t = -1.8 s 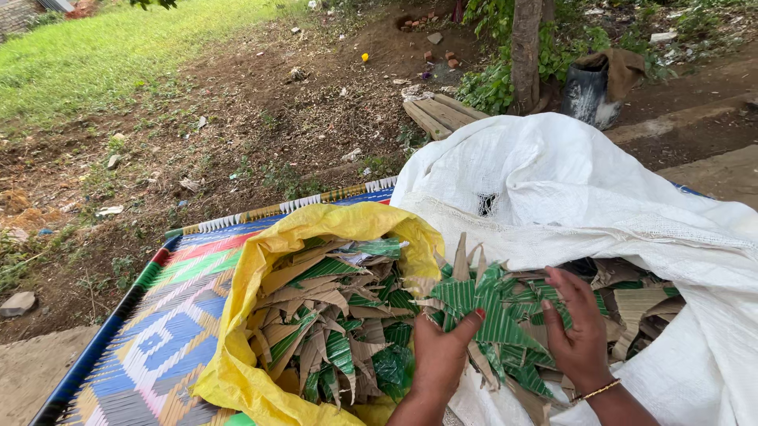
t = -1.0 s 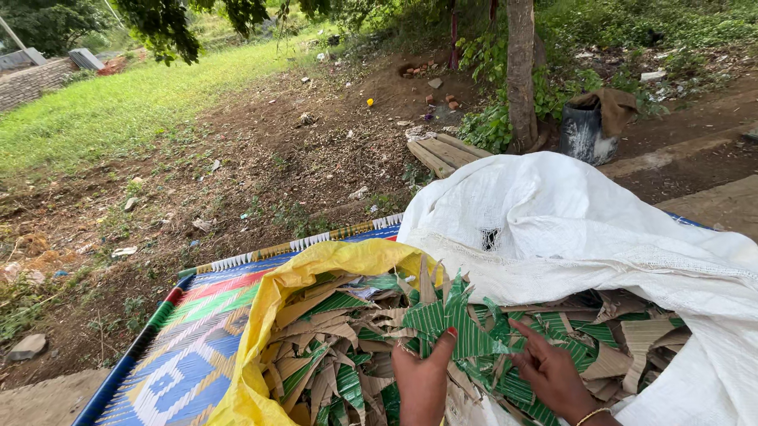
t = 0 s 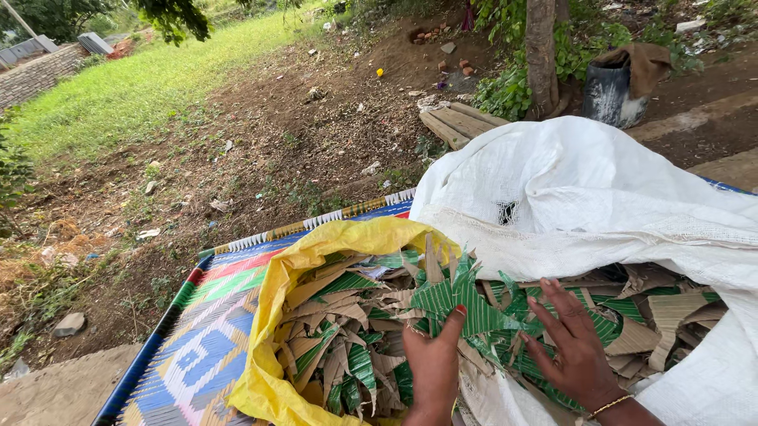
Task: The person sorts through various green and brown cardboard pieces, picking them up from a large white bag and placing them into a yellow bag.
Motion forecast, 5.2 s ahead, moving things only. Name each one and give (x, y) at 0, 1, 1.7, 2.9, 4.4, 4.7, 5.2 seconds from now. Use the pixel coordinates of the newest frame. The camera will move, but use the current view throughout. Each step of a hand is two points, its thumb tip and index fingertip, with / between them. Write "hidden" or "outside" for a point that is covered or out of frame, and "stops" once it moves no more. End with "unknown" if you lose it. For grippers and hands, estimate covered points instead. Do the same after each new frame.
bunch of green and brown cardboard scraps: (450, 302) (441, 294) (446, 296) (445, 298) (425, 291) (432, 295) (432, 298)
left hand: (459, 311)/(441, 302) (452, 305)/(436, 294) (451, 305)/(434, 312) (453, 308)/(439, 296) (433, 300)/(417, 297) (440, 303)/(420, 301) (440, 306)/(419, 300)
right hand: (529, 339)/(530, 299) (549, 318)/(584, 272) (530, 335)/(535, 296) (546, 331)/(576, 284) (584, 295)/(643, 258) (570, 309)/(625, 270) (541, 321)/(584, 280)

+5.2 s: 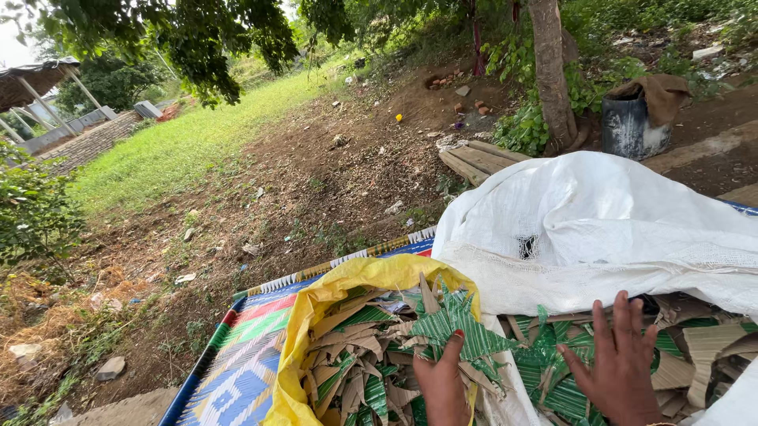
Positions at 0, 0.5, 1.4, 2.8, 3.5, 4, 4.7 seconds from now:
bunch of green and brown cardboard scraps: (451, 327) (442, 325) (456, 328) (474, 335) (497, 338) (499, 347) (484, 348)
long green scrap with brown back: hidden hidden (563, 367) (582, 329) (520, 349) (526, 364) (514, 364)
left hand: (459, 335)/(439, 329) (449, 334)/(432, 327) (462, 335)/(443, 332) (482, 341)/(469, 335) (511, 351)/(500, 340) (517, 362)/(499, 346) (499, 366)/(477, 340)
right hand: (561, 350)/(599, 307) (611, 337)/(673, 297) (581, 383)/(569, 351) (629, 334)/(636, 335) (534, 409)/(548, 405) (560, 378)/(563, 333) (609, 332)/(608, 322)

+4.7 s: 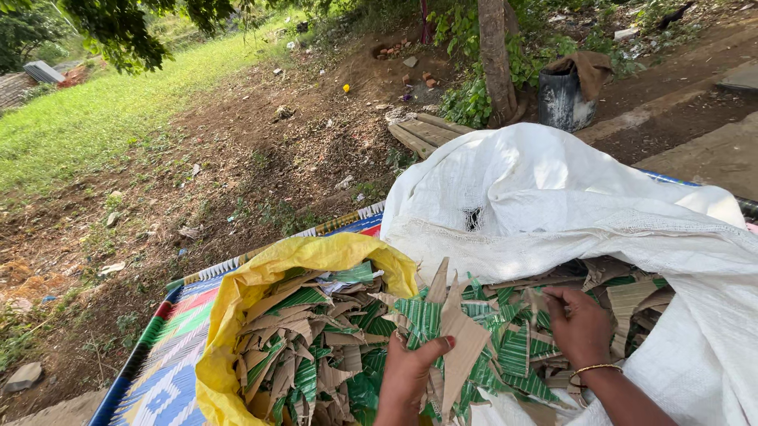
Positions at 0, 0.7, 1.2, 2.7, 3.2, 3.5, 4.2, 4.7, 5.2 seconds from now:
bunch of green and brown cardboard scraps: (434, 325) (473, 332) (464, 323) (408, 315) (410, 316) (410, 314) (479, 334) (461, 325) (440, 318)
long green scrap with brown back: (462, 338) (496, 363) hidden hidden hidden hidden hidden hidden hidden
pointed green striped cardboard scrap: (539, 309) (512, 326) (474, 319) (419, 308) (419, 308) (419, 306) hidden hidden hidden
curved green triangular cardboard scrap: hidden hidden hidden (523, 334) (534, 316) (547, 294) (497, 330) (477, 325) (454, 319)
left hand: (447, 342)/(428, 318) (483, 344)/(475, 328) (466, 333)/(447, 318) (418, 326)/(400, 321) (419, 326)/(401, 320) (422, 325)/(409, 325) (501, 356)/(489, 324) (478, 338)/(467, 324) (453, 328)/(438, 325)
right hand: (548, 299)/(548, 290) (530, 351)/(521, 328) (515, 342)/(503, 316) (523, 354)/(507, 319) (532, 319)/(548, 282) (554, 305)/(558, 286) (516, 340)/(511, 318) (523, 337)/(528, 305) (515, 357)/(507, 334)

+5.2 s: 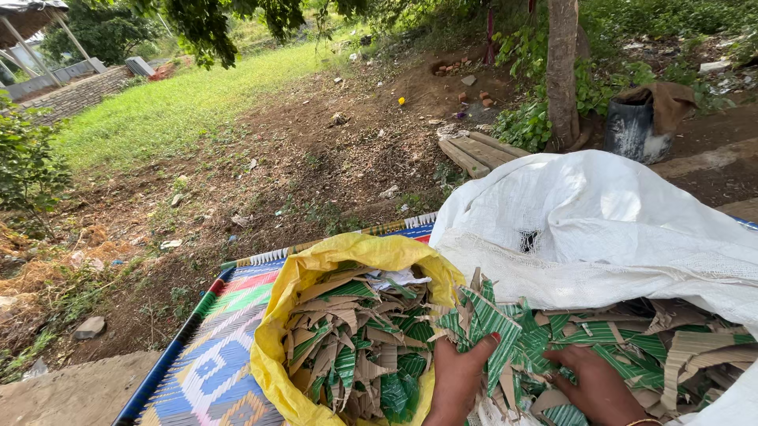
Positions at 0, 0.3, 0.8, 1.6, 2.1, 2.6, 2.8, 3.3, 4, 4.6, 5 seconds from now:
bunch of green and brown cardboard scraps: (480, 324) (482, 322) (491, 326) (505, 330) (502, 337) (488, 334) (488, 326) (487, 324) (504, 335) stops
narrow green and brown cardboard scrap: (561, 367) (567, 353) (576, 314) (531, 324) (524, 352) (498, 332) (496, 323) (494, 319) hidden hidden hidden
green cardboard scrap with brown border: hidden hidden hidden hidden hidden hidden hidden (578, 333) (579, 343) (540, 354) (530, 348)
left hand: (493, 337)/(476, 332) (493, 334)/(472, 333) (500, 339)/(491, 329) (521, 344)/(510, 330) (514, 354)/(490, 331) (500, 350)/(476, 326) (500, 343)/(477, 331) (500, 337)/(477, 323) (518, 349)/(488, 326) (514, 342)/(508, 332) (517, 350)/(487, 325)
right hand: (551, 377)/(545, 353) (556, 356)/(555, 338) (600, 330)/(603, 316) (541, 381)/(547, 373) (550, 404)/(540, 370) (562, 380)/(575, 336) (557, 384)/(555, 354) (572, 341)/(578, 330) (581, 367)/(588, 349) (552, 383)/(548, 367) (559, 398)/(543, 368)

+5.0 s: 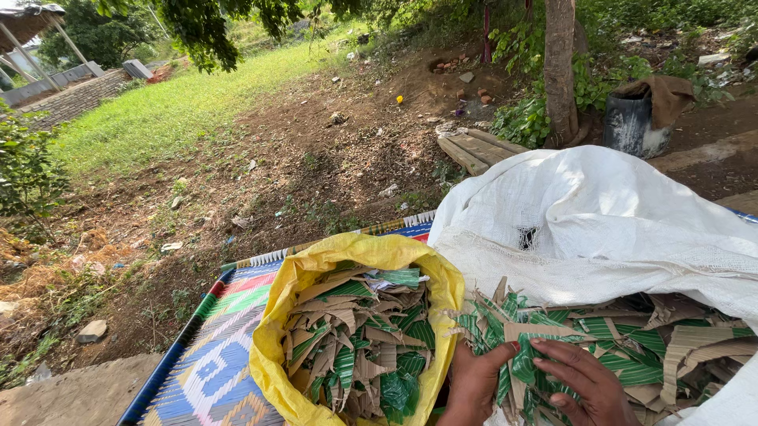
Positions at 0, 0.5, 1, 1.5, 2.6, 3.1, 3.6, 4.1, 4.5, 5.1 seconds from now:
bunch of green and brown cardboard scraps: (500, 331) (487, 326) (445, 310) (429, 305) (504, 327) (521, 340) (467, 318) (474, 318) (485, 323) (538, 352)
green cardboard scrap with brown border: (526, 343) (509, 321) (464, 295) (445, 290) hidden hidden hidden hidden hidden hidden
broad green striped cardboard scrap: hidden hidden hidden (549, 359) (552, 328) (539, 344) (485, 307) (491, 307) (502, 313) hidden
green cardboard scrap with brown strip: hidden hidden hidden hidden hidden hidden (571, 387) (545, 358) (582, 358) (559, 369)
left hand: (513, 345)/(483, 321) (490, 333)/(469, 313) (453, 314)/(431, 317) (433, 311)/(416, 313) (515, 336)/(490, 315) (530, 347)/(508, 339) (466, 322)/(444, 316) (474, 324)/(451, 323) (488, 328)/(471, 325) (554, 366)/(544, 358)
right hand: (554, 391)/(539, 362) (585, 333)/(586, 326) (573, 326)/(634, 298) (548, 370)/(569, 329) (576, 339)/(574, 325) (561, 346)/(558, 325) (579, 337)/(581, 316) (549, 364)/(554, 324) (593, 334)/(590, 316) (564, 351)/(563, 341)

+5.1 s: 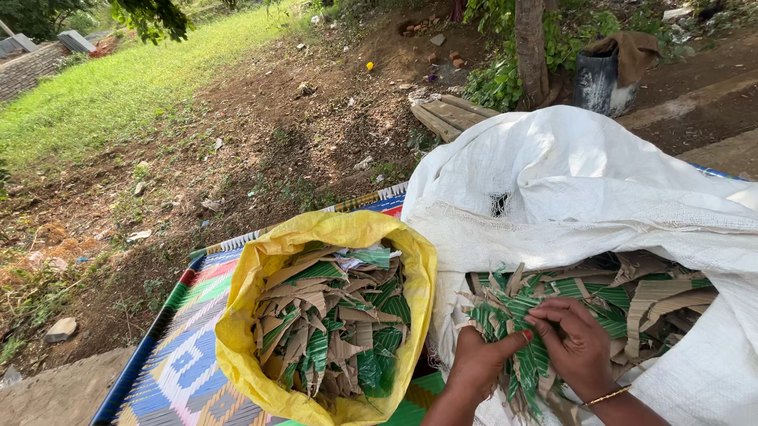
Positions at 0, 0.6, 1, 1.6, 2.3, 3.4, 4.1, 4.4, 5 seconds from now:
bunch of green and brown cardboard scraps: (509, 322) (449, 295) (452, 294) (456, 293) (503, 309) (461, 300) (435, 296) (434, 295) (466, 299)
green cardboard scrap with brown strip: (529, 337) (477, 305) (479, 306) (482, 299) hidden hidden hidden hidden hidden
two-pointed green cardboard scrap: hidden (534, 344) (532, 333) (570, 270) (519, 301) (466, 291) (439, 284) (438, 283) (473, 291)
jagged green cardboard scrap: hidden hidden hidden hidden hidden hidden hidden (529, 315) (556, 293)
left hand: (524, 335)/(516, 327) (448, 299)/(430, 293) (450, 297)/(433, 298) (455, 296)/(441, 291) (512, 323)/(501, 308) (464, 307)/(436, 289) (434, 297)/(411, 287) (434, 297)/(417, 281) (469, 306)/(447, 292)
right hand: (535, 320)/(534, 310) (538, 332)/(545, 317) (544, 344)/(548, 336) (594, 279)/(596, 260) (533, 314)/(541, 302) (539, 306)/(534, 295) (531, 364)/(506, 309) (535, 337)/(515, 318) (575, 316)/(570, 295)

